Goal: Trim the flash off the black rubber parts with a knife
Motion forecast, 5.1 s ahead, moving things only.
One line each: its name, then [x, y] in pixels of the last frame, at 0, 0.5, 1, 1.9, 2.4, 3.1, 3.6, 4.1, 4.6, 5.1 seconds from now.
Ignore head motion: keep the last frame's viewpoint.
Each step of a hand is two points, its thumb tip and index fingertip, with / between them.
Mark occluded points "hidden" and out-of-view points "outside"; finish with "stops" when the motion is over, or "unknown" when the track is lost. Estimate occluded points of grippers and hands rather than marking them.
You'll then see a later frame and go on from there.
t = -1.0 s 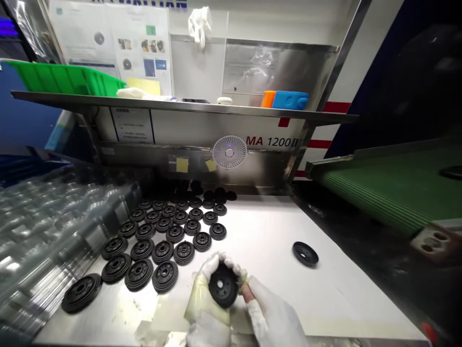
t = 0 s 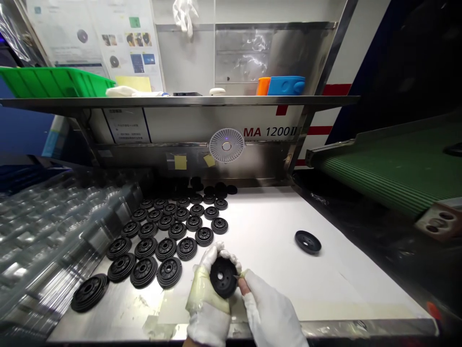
small trimming knife: [240, 278] [230, 285] [234, 282] [228, 285] [234, 283] [235, 283] [235, 284] [230, 287] [231, 287] [237, 284]
right hand: [244, 282]/[243, 292] [236, 289]/[234, 302] [239, 285]/[235, 291] [235, 291]/[233, 302] [239, 289]/[236, 296] [240, 289]/[236, 295] [240, 290]/[235, 295] [235, 293]/[233, 300] [237, 294]/[234, 302] [243, 292]/[237, 297]

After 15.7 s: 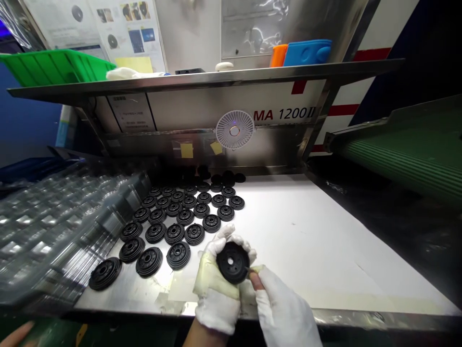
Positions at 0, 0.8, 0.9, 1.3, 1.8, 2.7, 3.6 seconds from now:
small trimming knife: [251, 271] [244, 275] [240, 278] [248, 274] [251, 273] [243, 281] [248, 279]
right hand: [255, 279]/[252, 287] [248, 282]/[247, 291] [246, 286]/[244, 297] [252, 282]/[251, 291] [255, 281]/[252, 289] [248, 285]/[246, 294] [253, 286]/[250, 293]

